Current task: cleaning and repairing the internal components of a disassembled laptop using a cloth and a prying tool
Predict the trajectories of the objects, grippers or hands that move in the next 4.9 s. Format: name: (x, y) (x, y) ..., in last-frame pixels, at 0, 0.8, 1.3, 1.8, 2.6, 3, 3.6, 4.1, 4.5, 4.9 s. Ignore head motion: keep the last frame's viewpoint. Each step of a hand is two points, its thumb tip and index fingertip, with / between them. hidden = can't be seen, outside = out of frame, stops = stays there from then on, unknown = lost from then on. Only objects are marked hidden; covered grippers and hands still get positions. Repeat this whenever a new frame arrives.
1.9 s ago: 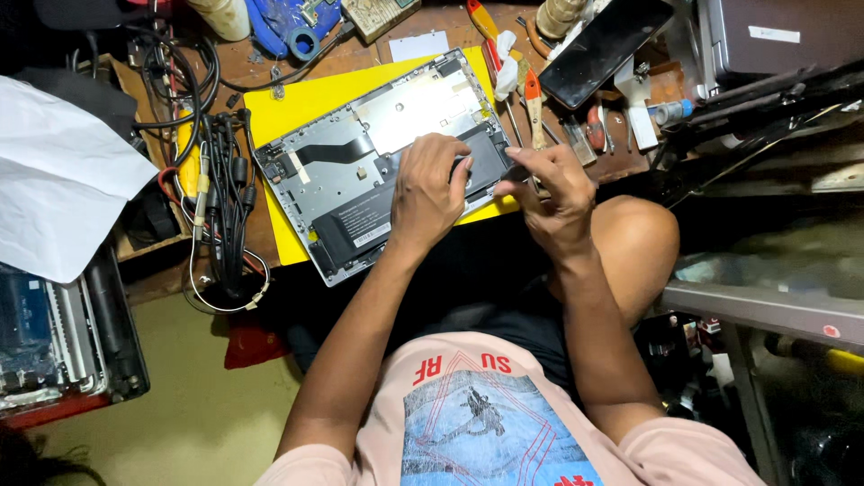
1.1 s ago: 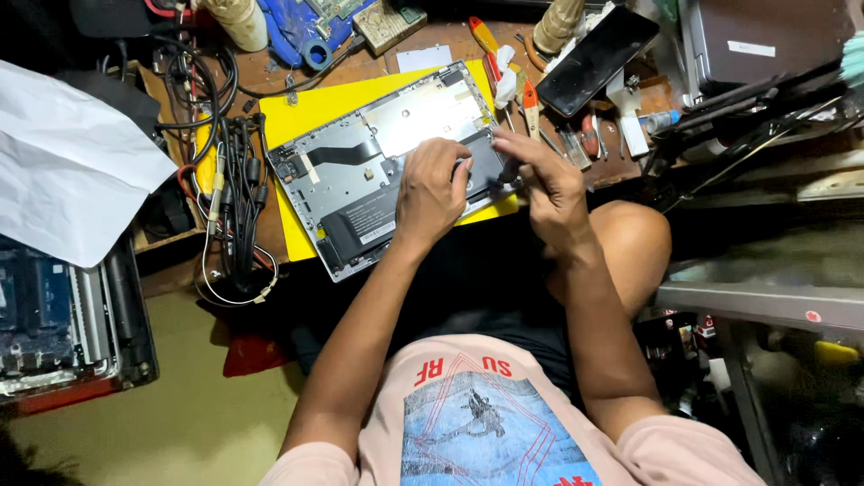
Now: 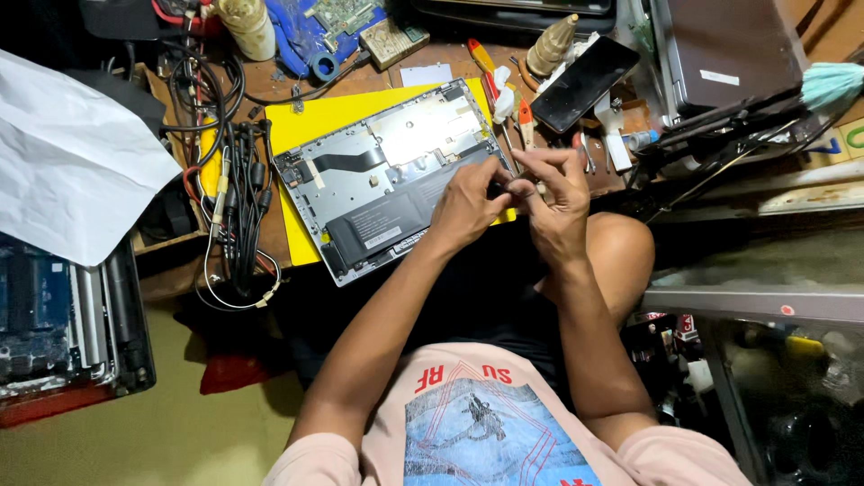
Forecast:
dark-handled screwdriver: (513, 180) (510, 178) (520, 176) (537, 174) (539, 175) (494, 185) (412, 166) (401, 168) (379, 173) (381, 176)
left hand: (518, 194)/(511, 178) (516, 198)/(515, 177) (510, 204)/(507, 161) (501, 197)/(497, 187) (482, 187)/(472, 184) (345, 206)/(346, 202) (329, 230)/(339, 221) (331, 225)/(340, 212) (394, 181)/(391, 175) (395, 180)/(385, 164)
right hand: (513, 183)/(518, 148) (518, 177)/(520, 145) (501, 184)/(527, 138) (536, 178)/(558, 140) (541, 173)/(570, 141) (496, 185)/(519, 149) (413, 170)/(420, 134) (391, 175)/(393, 139) (403, 192)/(369, 155) (404, 179)/(369, 142)

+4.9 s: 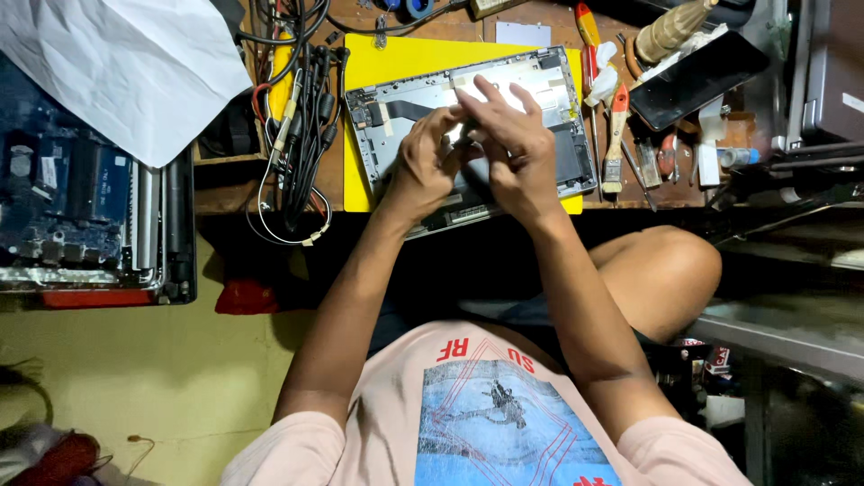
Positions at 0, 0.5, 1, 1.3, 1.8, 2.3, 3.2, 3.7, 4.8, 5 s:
dark-handled screwdriver: (462, 139) (463, 134) (463, 139) (465, 141) (462, 131) (469, 134) (463, 130) (492, 128) (432, 152) (410, 156)
left hand: (473, 146)/(468, 126) (469, 144)/(463, 133) (468, 148)/(467, 127) (471, 147)/(465, 133) (459, 151)/(466, 127) (470, 144)/(459, 133) (441, 148)/(445, 135) (434, 160)/(439, 147) (372, 190)/(371, 163) (373, 192)/(372, 161)
right hand: (486, 147)/(464, 98) (473, 138)/(461, 100) (474, 139)/(459, 100) (467, 144)/(459, 101) (477, 144)/(457, 96) (458, 143)/(461, 98) (459, 142)/(463, 86) (483, 136)/(494, 84) (428, 159)/(436, 113) (408, 161)/(410, 116)

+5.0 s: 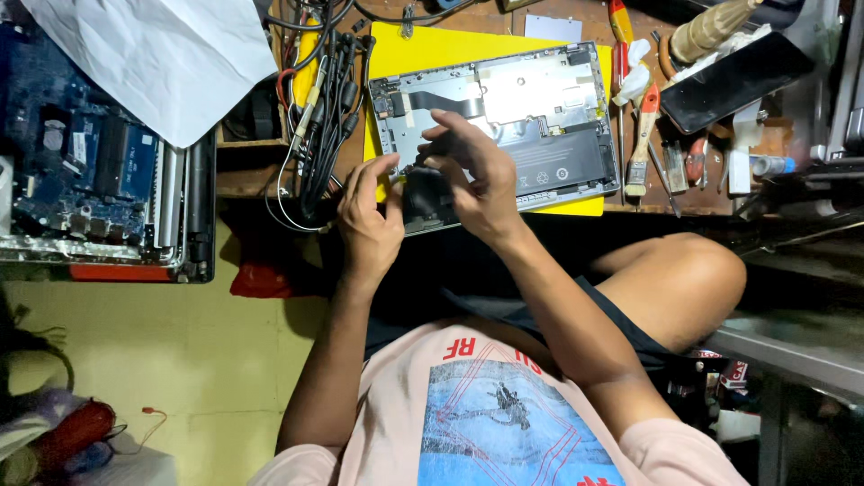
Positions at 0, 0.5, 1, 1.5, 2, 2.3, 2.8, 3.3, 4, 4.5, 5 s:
dark-handled screwdriver: (435, 150) (410, 159) (396, 164) (400, 160) (396, 150) (395, 153) (396, 157) (391, 155) (389, 155) (395, 153) (434, 141)
left hand: (395, 184)/(395, 153) (397, 185)/(398, 160) (406, 173)/(397, 146) (413, 166)/(405, 156) (415, 171)/(414, 149) (417, 169)/(417, 153) (415, 165)/(416, 150) (419, 166)/(413, 146) (419, 170)/(408, 145) (413, 176)/(386, 145) (414, 180)/(399, 172)
right hand: (433, 155)/(438, 109) (411, 164)/(399, 124) (389, 173)/(366, 144) (400, 171)/(382, 133) (401, 168)/(377, 122) (404, 169)/(380, 126) (413, 161)/(381, 127) (399, 167)/(379, 125) (404, 167)/(376, 122) (397, 170)/(375, 113) (424, 156)/(429, 94)

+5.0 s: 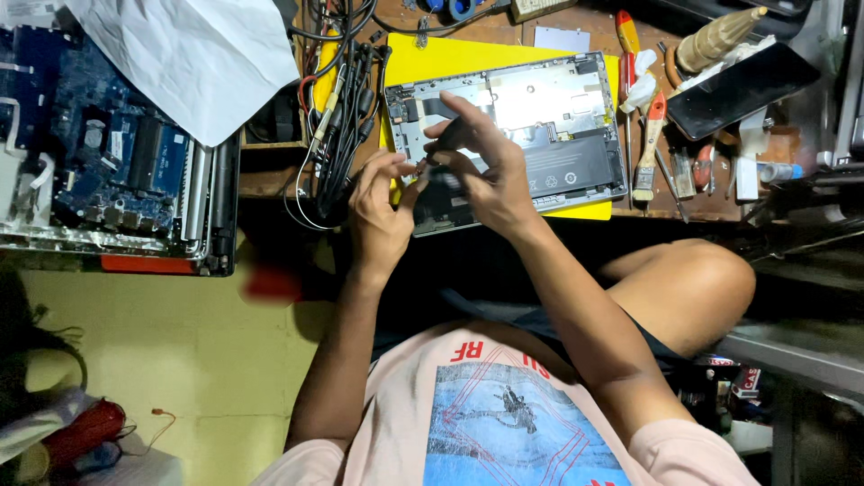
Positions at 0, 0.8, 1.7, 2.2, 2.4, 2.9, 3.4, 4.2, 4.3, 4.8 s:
dark-handled screwdriver: (447, 140) (478, 175) (441, 209) (440, 220) (438, 227) (437, 219) (437, 216) (434, 215) (433, 216) (436, 208)
left hand: (426, 181)/(412, 173) (430, 194)/(432, 174) (454, 222)/(438, 192) (452, 226)/(432, 180) (446, 243)/(434, 183) (463, 227)/(442, 197) (464, 224)/(448, 199) (458, 219)/(443, 200) (456, 219)/(445, 199) (464, 219)/(446, 190)
right hand: (437, 155)/(443, 95) (468, 191)/(481, 136) (450, 217)/(431, 185) (447, 215)/(412, 203) (425, 235)/(413, 202) (445, 226)/(430, 197) (444, 225)/(429, 192) (445, 223)/(431, 193) (445, 222)/(424, 194) (442, 221)/(428, 180)

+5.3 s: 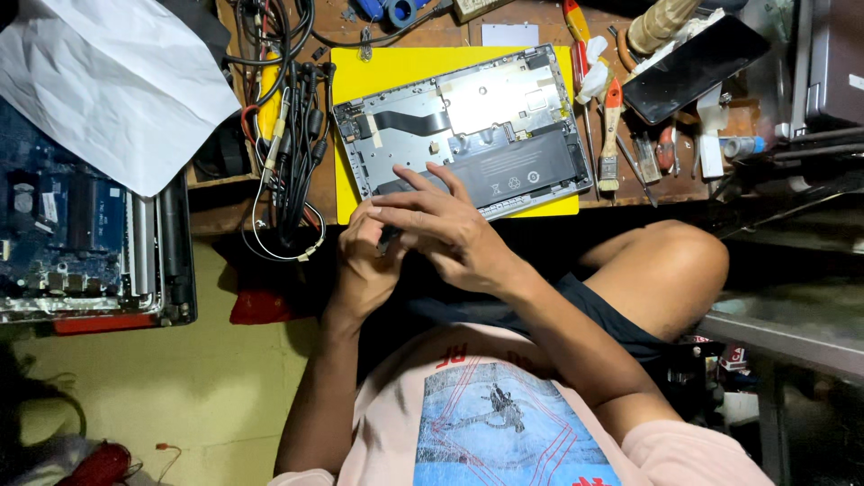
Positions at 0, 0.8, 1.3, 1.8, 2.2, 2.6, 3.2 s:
dark-handled screwdriver: (387, 235) (387, 234) (421, 218) (477, 200) (484, 199) (566, 199) (586, 213)
left hand: (409, 237)/(399, 219) (413, 237)/(402, 210) (416, 240)/(400, 223) (420, 230)/(418, 231) (432, 223)/(434, 206) (436, 225)/(411, 172) (444, 222)/(419, 166)
right hand: (397, 242)/(371, 209) (393, 245)/(370, 212) (414, 230)/(413, 181) (480, 203)/(497, 157) (488, 200)/(509, 155) (590, 175)/(593, 148) (618, 190)/(617, 167)

